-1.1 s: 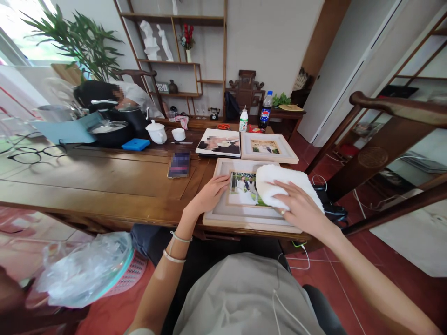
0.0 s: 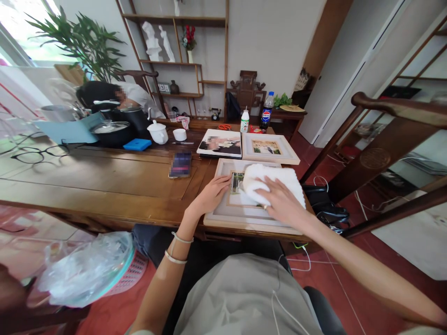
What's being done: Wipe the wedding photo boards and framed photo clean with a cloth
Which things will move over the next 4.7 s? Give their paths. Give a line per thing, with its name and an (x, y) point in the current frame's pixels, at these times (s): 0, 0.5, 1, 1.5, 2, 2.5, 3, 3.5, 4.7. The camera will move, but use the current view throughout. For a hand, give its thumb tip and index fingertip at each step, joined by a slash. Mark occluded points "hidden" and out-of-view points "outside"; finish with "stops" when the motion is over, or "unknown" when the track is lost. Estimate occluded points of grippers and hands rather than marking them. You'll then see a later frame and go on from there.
white fluffy cloth: (272, 184) (265, 190) (265, 177) (260, 202) (250, 141) (258, 164) (285, 193) (277, 164) (272, 179)
right hand: (269, 204)/(253, 192) (262, 213)/(243, 204) (262, 197)/(245, 189) (257, 223)/(240, 224) (252, 160)/(235, 158) (262, 174)/(244, 174) (291, 215)/(267, 209) (279, 182)/(261, 173) (266, 196)/(252, 190)

